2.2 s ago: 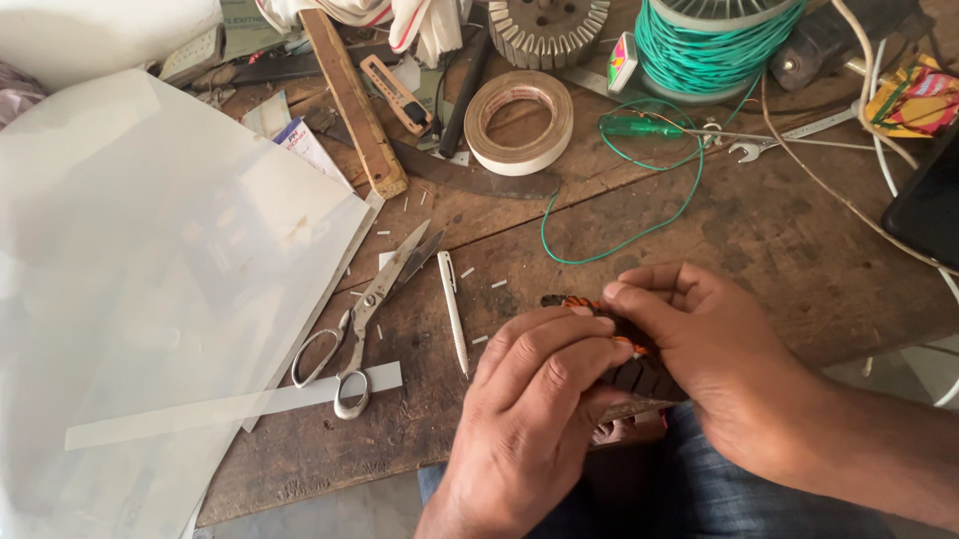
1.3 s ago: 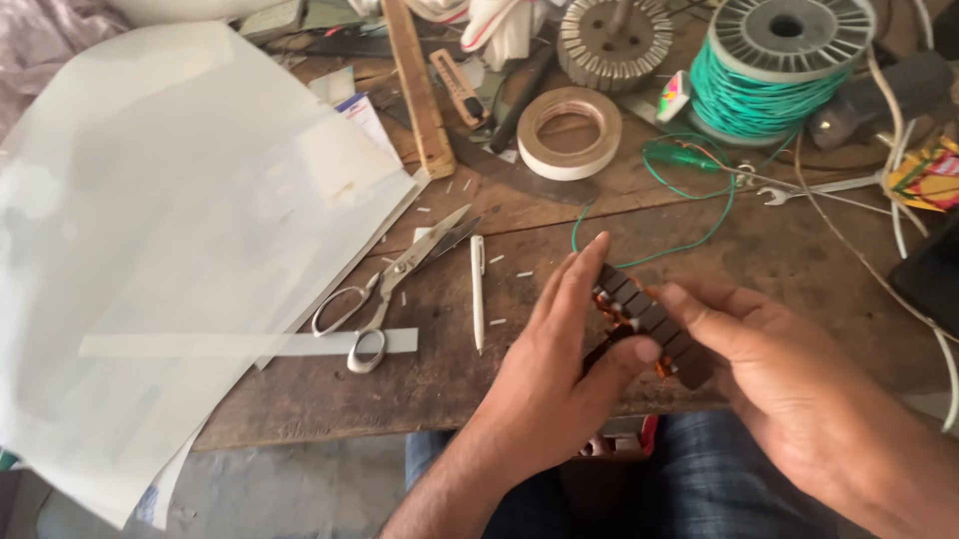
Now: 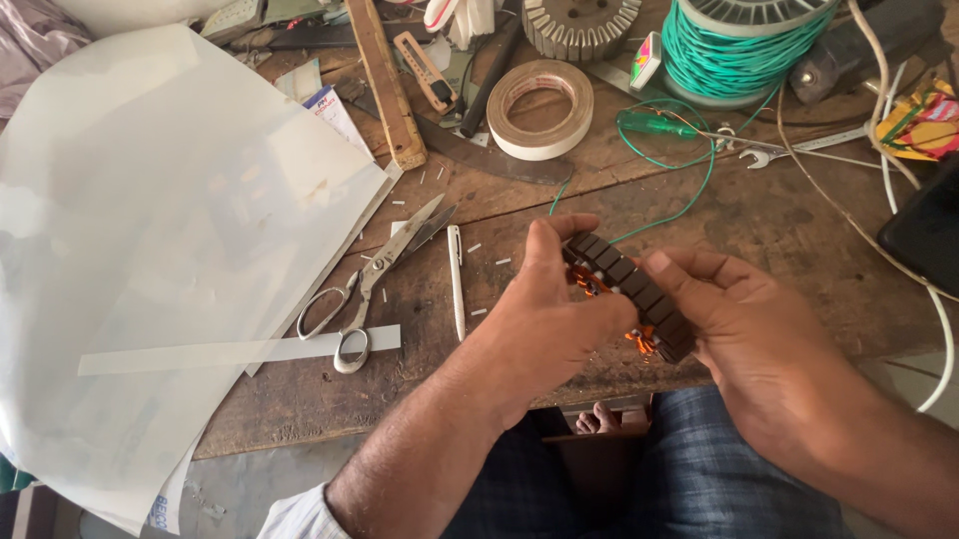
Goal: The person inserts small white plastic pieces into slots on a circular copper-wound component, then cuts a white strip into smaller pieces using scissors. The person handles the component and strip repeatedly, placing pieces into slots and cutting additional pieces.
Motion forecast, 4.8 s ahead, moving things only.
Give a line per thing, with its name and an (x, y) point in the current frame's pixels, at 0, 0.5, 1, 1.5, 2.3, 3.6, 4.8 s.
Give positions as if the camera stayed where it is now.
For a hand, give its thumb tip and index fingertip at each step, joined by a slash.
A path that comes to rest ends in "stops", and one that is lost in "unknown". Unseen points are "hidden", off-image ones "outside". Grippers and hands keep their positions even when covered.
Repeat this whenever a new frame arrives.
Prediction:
copper-wound circular stator: (629, 296) (629, 295) (625, 295) (610, 288) (658, 256) (682, 266) (682, 341)
white charging cable: (947, 359) (947, 359) (947, 359) (763, 413) (906, 460) (837, 422) (837, 422)
left hand: (629, 311)/(591, 225) (625, 314)/(581, 225) (604, 336)/(551, 256) (578, 332)/(555, 334) (647, 285)/(601, 305) (641, 206)/(663, 176) (638, 383)/(627, 364)
right hand: (665, 263)/(643, 271) (660, 255)/(645, 271) (663, 256)/(638, 272) (728, 300)/(739, 328) (870, 374)/(857, 382) (791, 234)/(764, 256) (677, 258)/(658, 241)

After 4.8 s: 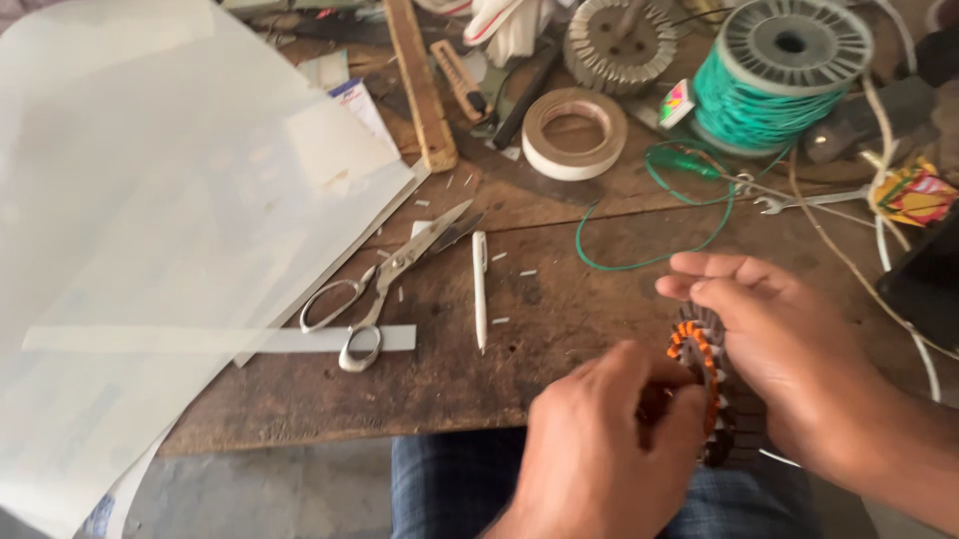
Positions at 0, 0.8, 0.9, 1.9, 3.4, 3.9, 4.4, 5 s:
copper-wound circular stator: (701, 367) (706, 360) (706, 356) (752, 330) (743, 259) stops
long white plastic strip: (220, 340) (220, 340) (220, 340) (220, 340) (220, 340) (353, 361) (378, 358) (384, 358)
white pen: (479, 289) (479, 289) (479, 289) (479, 289) (479, 289) (479, 289) (481, 278) (488, 227)
left hand: (685, 399)/(669, 381) (712, 424)/(686, 424) (712, 420)/(685, 420) (745, 346)/(722, 317) (388, 341)/(379, 304) (499, 449)/(496, 397) (504, 331)/(477, 288) (406, 342)/(363, 346)
right hand: (705, 286)/(682, 270) (714, 299)/(693, 277) (714, 291)/(692, 272) (818, 228)/(798, 241) (795, 339)/(771, 342) (576, 433)/(560, 438) (552, 421)/(541, 431) (562, 422)/(556, 432)

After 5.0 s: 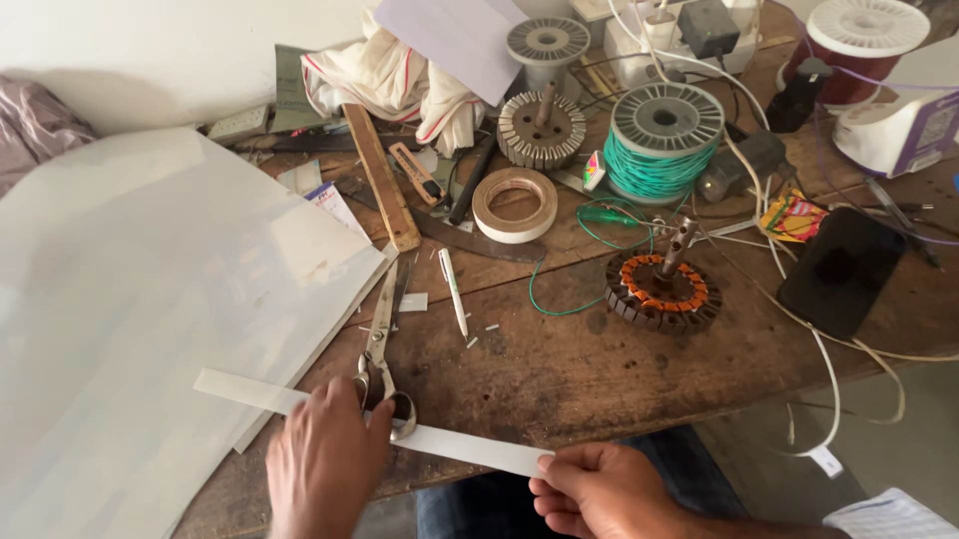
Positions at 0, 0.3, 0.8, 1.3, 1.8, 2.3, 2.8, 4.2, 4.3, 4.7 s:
metal scissors: (376, 352) (358, 350) (532, 493) (587, 479) (587, 486) (565, 469) (553, 481) (536, 465) stops
long white plastic strip: (375, 425) (379, 423) (393, 381) (400, 392) (396, 394) (379, 393) stops
left hand: (391, 405)/(353, 415) (361, 411)/(340, 411) outside outside/(570, 532) outside/(582, 523) outside/(577, 531) outside outside outside outside
right hand: (547, 462)/(544, 473) (551, 448)/(550, 462) (559, 395)/(560, 408) (591, 401)/(594, 411) (591, 410)/(592, 412) (602, 384)/(596, 395) (599, 403)/(593, 419) (603, 404)/(593, 415) (600, 407)/(591, 417) (606, 400)/(592, 410)

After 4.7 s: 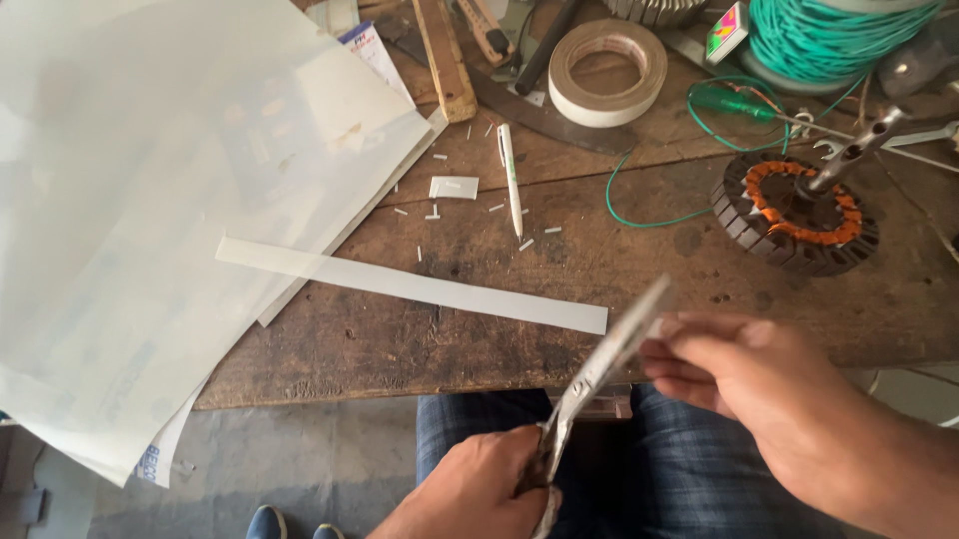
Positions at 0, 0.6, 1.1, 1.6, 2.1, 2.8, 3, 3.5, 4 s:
metal scissors: (580, 389) (593, 353) (573, 433) (623, 427) (618, 425) (604, 400) stops
long white plastic strip: (412, 286) (447, 302) (434, 287) (447, 293) (440, 291) (426, 286) stops
small white plastic piece: (656, 326) (638, 283) stops
left hand: (545, 488)/(533, 469) (550, 435)/(555, 336) (608, 483)/(595, 450) (606, 472)/(587, 481) (620, 470)/(601, 497) (579, 504)/(573, 470) (566, 509)/(554, 487) (556, 511)/(544, 499) (568, 511)/(562, 498)
right hand: (675, 333)/(653, 341) (641, 384)/(632, 410) (635, 335)/(625, 350) (666, 349)/(654, 353) (661, 352)/(652, 355) (690, 334)/(673, 342) (687, 336)/(665, 347) (681, 340)/(662, 353) (683, 331)/(657, 348)

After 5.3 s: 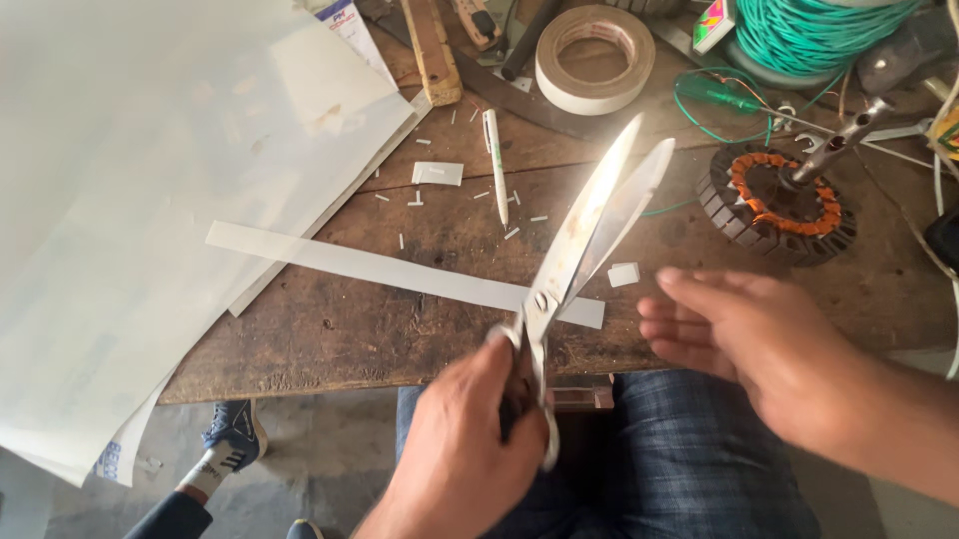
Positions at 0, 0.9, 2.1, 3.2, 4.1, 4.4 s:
metal scissors: (541, 302) (535, 423) (606, 406) (576, 404) (569, 385) (570, 387)
long white plastic strip: (406, 274) (419, 289) (409, 286) stops
left hand: (530, 417)/(521, 368) (570, 468)/(562, 410) (612, 493)/(611, 472) (534, 505)/(529, 494) (521, 490)/(512, 478) (521, 487)/(512, 474)
right hand: (669, 284)/(655, 306) (627, 333)/(612, 345) (665, 314)/(645, 325) (659, 335)/(641, 352) stops

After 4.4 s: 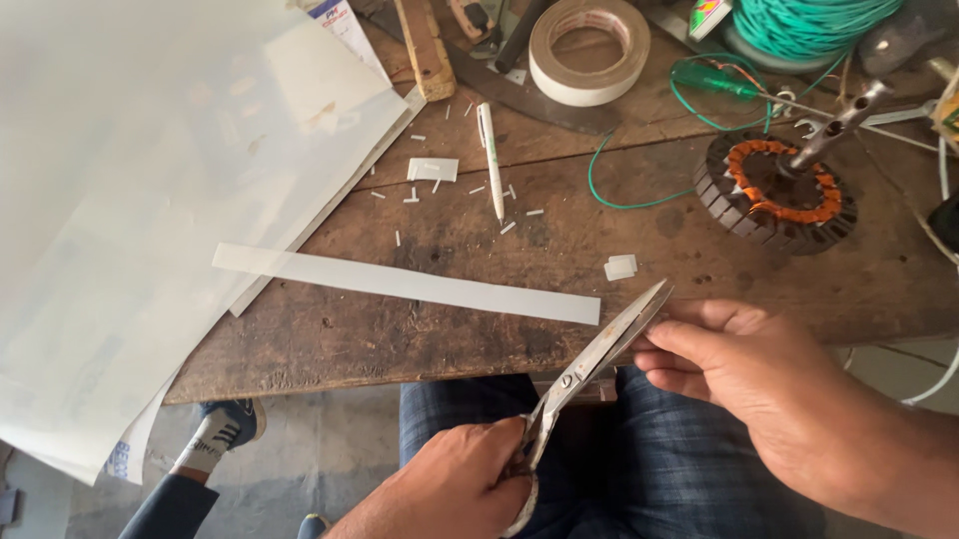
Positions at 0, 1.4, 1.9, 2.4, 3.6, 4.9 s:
metal scissors: (569, 380) (580, 424) (605, 404) hidden (581, 392) (566, 378)
long white plastic strip: (406, 283) (450, 270) (444, 285) (425, 281) stops
small white plastic piece: (646, 323) (612, 264) stops
left hand: (521, 481)/(512, 468) (580, 457)/(577, 402) (589, 462)/(586, 425) unknown
right hand: (661, 325)/(641, 337) (639, 314)/(628, 323) (641, 323)/(629, 327) (647, 317)/(635, 338) (666, 328)/(652, 340) (656, 324)/(640, 341)

